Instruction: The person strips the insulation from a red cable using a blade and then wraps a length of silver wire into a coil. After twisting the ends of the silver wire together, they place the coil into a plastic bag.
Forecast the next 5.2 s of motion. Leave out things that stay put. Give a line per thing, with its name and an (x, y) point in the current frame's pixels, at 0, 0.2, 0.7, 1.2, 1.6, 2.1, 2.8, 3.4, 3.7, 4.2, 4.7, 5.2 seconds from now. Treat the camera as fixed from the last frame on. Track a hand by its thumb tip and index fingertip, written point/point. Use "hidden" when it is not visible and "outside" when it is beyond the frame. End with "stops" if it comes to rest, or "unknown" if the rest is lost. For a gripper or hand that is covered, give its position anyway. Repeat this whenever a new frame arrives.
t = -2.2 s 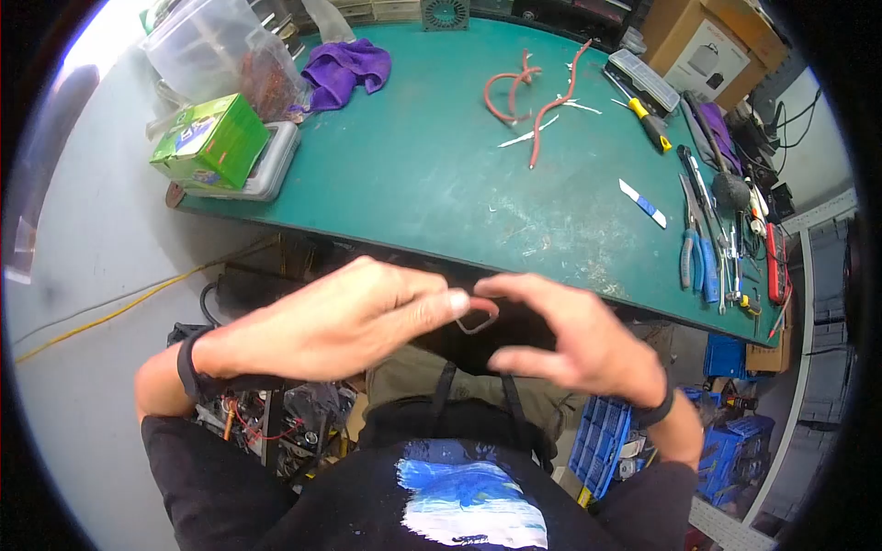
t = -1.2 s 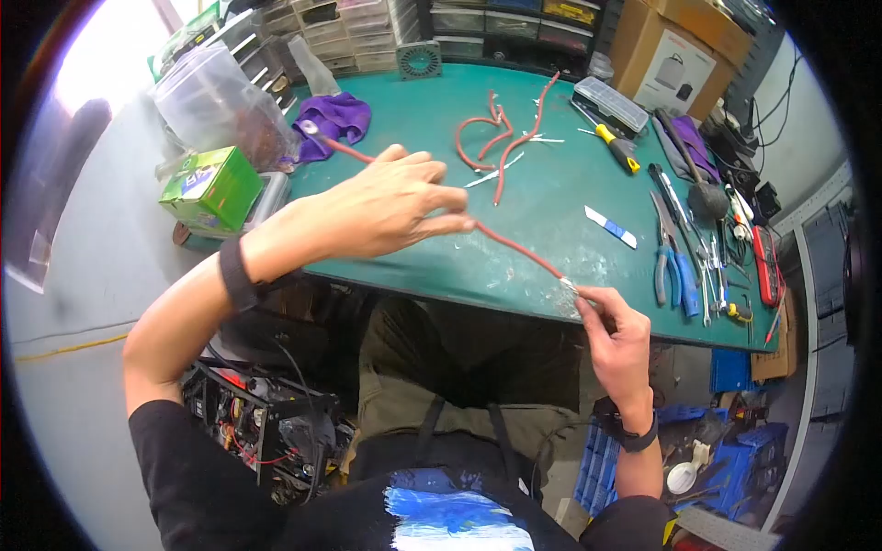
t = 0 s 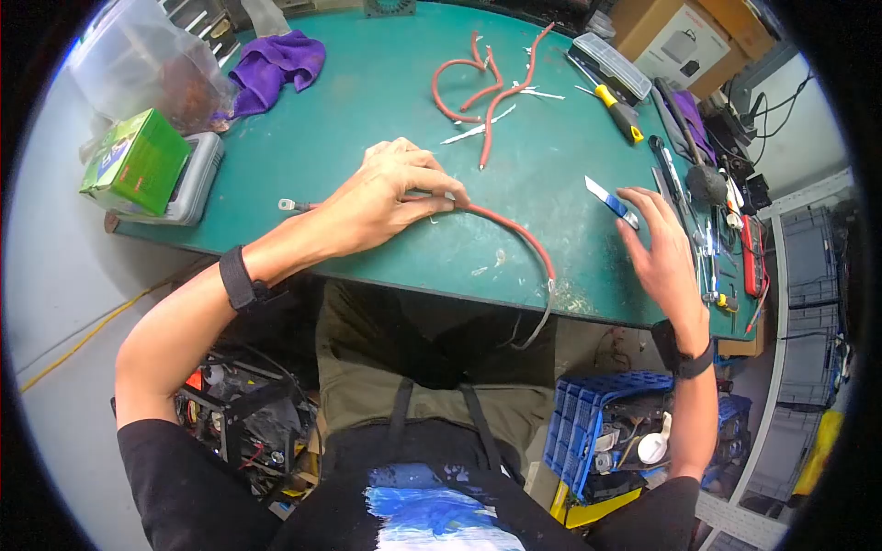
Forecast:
blade with blue tape wrap: (613, 204) (609, 200) (593, 185) (496, 208) (489, 206) (488, 205) (491, 205) (500, 209) (507, 212) (520, 219) (529, 228) (541, 236)
right hand: (624, 225)/(628, 196) (616, 216)/(616, 196) (599, 195)/(605, 180) (505, 217)/(526, 212) (500, 213)/(521, 211) (503, 214)/(527, 215) (513, 221)/(523, 216) (525, 229)/(531, 219) (532, 234)/(539, 223) (538, 245)/(548, 237) (543, 247)/(558, 243) (555, 261)/(565, 256)

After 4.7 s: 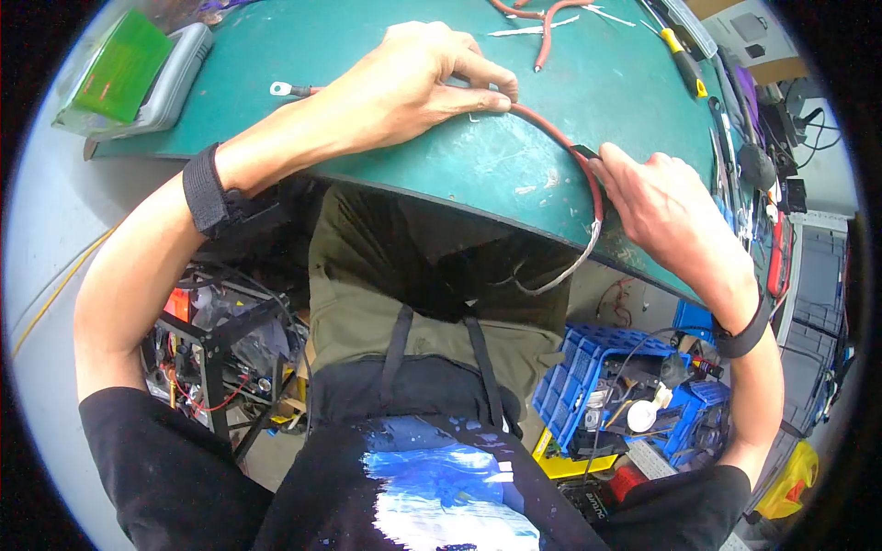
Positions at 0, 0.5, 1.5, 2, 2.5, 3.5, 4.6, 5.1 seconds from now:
red cable with silver wire core and metal lug: (518, 107) (517, 108) (444, 91) (444, 88) (447, 88) (450, 89) (581, 165) (600, 184)
blade with blue tape wrap: (587, 153) (598, 166) (599, 168) (607, 187) (610, 199) (612, 223) (674, 115) (673, 121)
left hand: (501, 108)/(508, 91) (499, 105)/(506, 89) (575, 157)/(580, 143) (572, 154)/(573, 137) (574, 152)/(572, 134) (573, 148)/(571, 130) (570, 167)/(576, 154) (573, 178)/(596, 171)
right hand: (602, 178)/(620, 178) (612, 198)/(623, 195) (609, 207)/(615, 200) (621, 236)/(613, 201) (619, 251)/(612, 209) (611, 264)/(612, 242) (681, 134)/(690, 134) (607, 271)/(615, 241)

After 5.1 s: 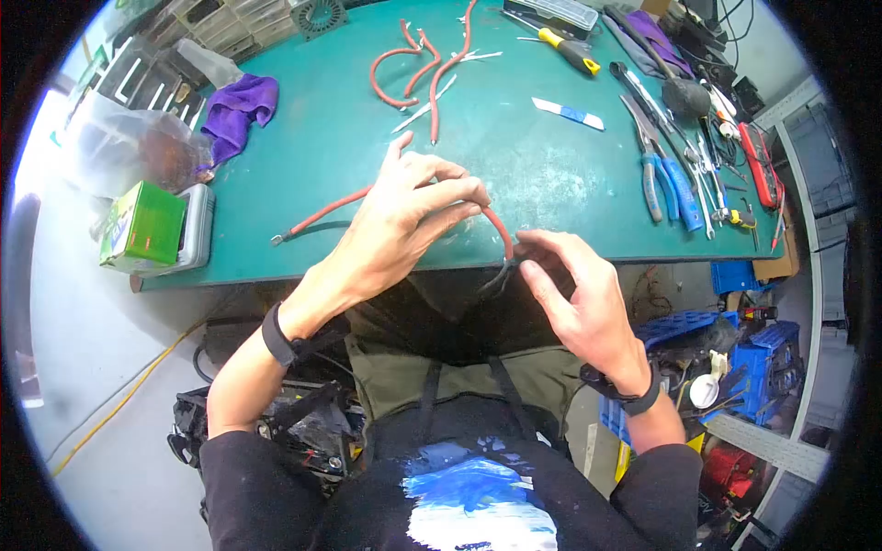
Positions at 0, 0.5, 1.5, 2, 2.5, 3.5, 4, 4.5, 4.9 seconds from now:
red cable with silver wire core and metal lug: (488, 211) (444, 191) (428, 209) (415, 219) (418, 236) (396, 312) (469, 334) (468, 337) (406, 344)
left hand: (465, 217)/(479, 204) (456, 248)/(461, 228) (470, 303)/(475, 288) (493, 300)/(500, 288) (494, 297)/(496, 279) (471, 341)/(469, 322) (450, 357)/(454, 329) (453, 353)/(467, 339) (354, 302)/(383, 305)
right hand: (526, 272)/(526, 246) (502, 298)/(483, 297) (482, 326)/(476, 313) (490, 324)/(486, 329) (507, 315)/(499, 338) (483, 343)/(477, 353) (478, 359)/(466, 353) (470, 365)/(469, 349) (473, 395)/(500, 391)

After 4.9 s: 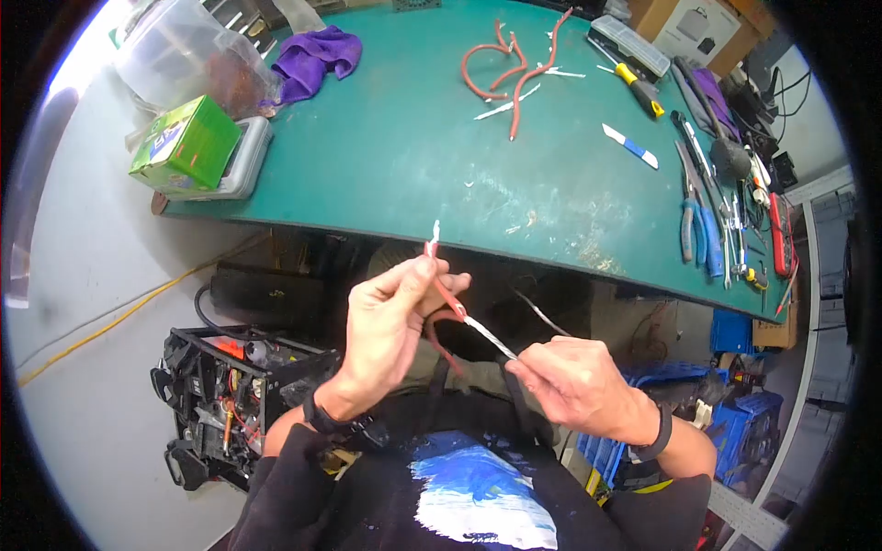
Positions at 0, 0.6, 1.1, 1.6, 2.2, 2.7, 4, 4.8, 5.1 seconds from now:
red cable with silver wire core and metal lug: (462, 315) (456, 311) (473, 350) (499, 312) (502, 312) (480, 337) (491, 326) (453, 341) (480, 343)
left hand: (422, 264)/(447, 274) (350, 217)/(384, 214) (482, 314)/(500, 289) (491, 319)/(498, 336) (494, 325)/(500, 337) (475, 340)/(484, 351) (495, 335)/(505, 338) (419, 266)/(448, 285) (474, 272)/(490, 286)
right hand: (512, 377)/(537, 378) (565, 367)/(570, 369) (566, 334)/(564, 340) (545, 344)/(549, 322) (509, 321)/(503, 321) (483, 380)/(497, 374) (506, 385)/(536, 388) (529, 377)/(541, 370) (507, 357)/(514, 338)

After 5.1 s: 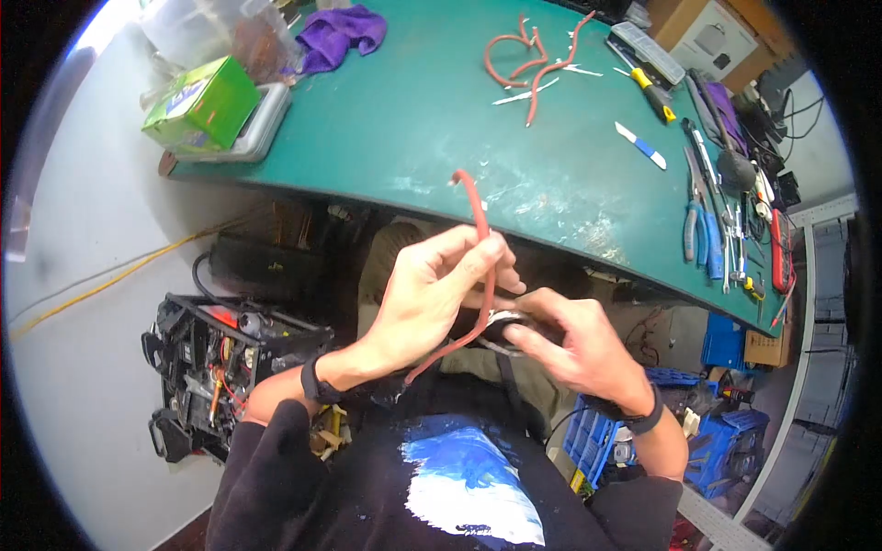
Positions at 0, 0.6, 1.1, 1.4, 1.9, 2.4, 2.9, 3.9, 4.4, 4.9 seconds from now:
red cable with silver wire core and metal lug: (487, 314) (512, 279) (477, 273) (474, 281) (486, 270) (464, 274) (478, 270) (597, 312) (626, 223) (635, 229)
strip of red cable insulation: hidden hidden hidden hidden hidden hidden hidden (284, 136) (430, 4) (553, 64)
left hand: (487, 241)/(501, 258) (506, 297)/(513, 288) (481, 282)/(495, 285) (465, 290)/(487, 302) (474, 277)/(478, 307) (458, 296)/(469, 298) (467, 234)/(467, 262) (262, 179)/(269, 202) outside/(431, 28) (557, 70)/(565, 46)
right hand: (512, 332)/(519, 313) (521, 301)/(534, 304) (492, 316)/(518, 324) (493, 328)/(523, 334) (497, 322)/(516, 320) (498, 320)/(506, 310) (500, 312)/(502, 306) (627, 331)/(618, 327) (673, 260)/(656, 278) (669, 273)/(648, 283)

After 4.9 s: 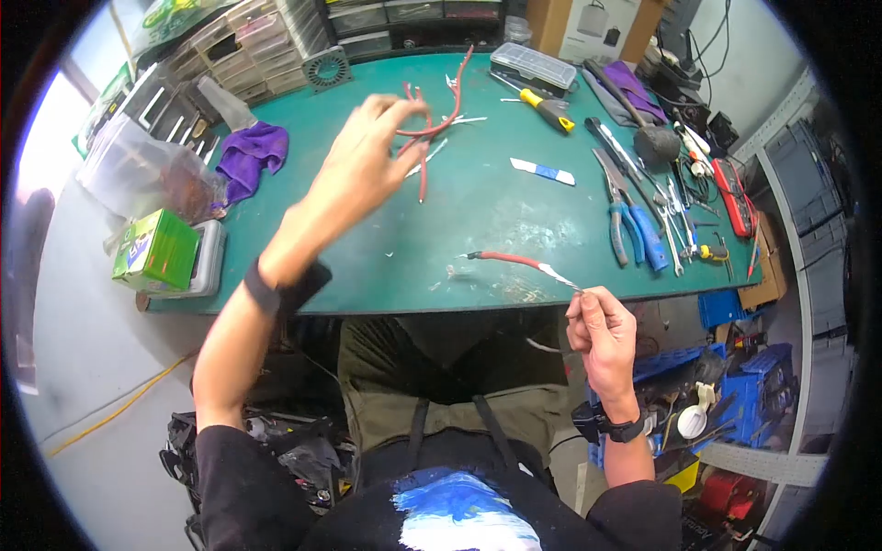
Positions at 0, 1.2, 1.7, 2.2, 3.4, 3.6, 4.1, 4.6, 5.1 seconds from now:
red cable with silver wire core and metal lug: (540, 267) (457, 325) (449, 325) (447, 329) (450, 332) (450, 350) (420, 354) (417, 363) (424, 373)
strip of red cable insulation: (427, 132) (400, 143) stops
left hand: (417, 148)/(419, 119) (418, 306)/(440, 297) (444, 342)/(451, 319) (448, 352)/(456, 341) (391, 308)/(394, 318) (413, 327)/(402, 332) (408, 330)/(408, 367) (399, 324)/(393, 374) (394, 321)/(387, 366)
right hand: (586, 297)/(570, 313) (476, 345)/(469, 356) (463, 358)/(457, 357) (456, 362)/(453, 363) (474, 359)/(469, 354) (451, 362)/(450, 345) (412, 364)/(416, 370) (418, 372)/(401, 372) (434, 391)/(431, 401)

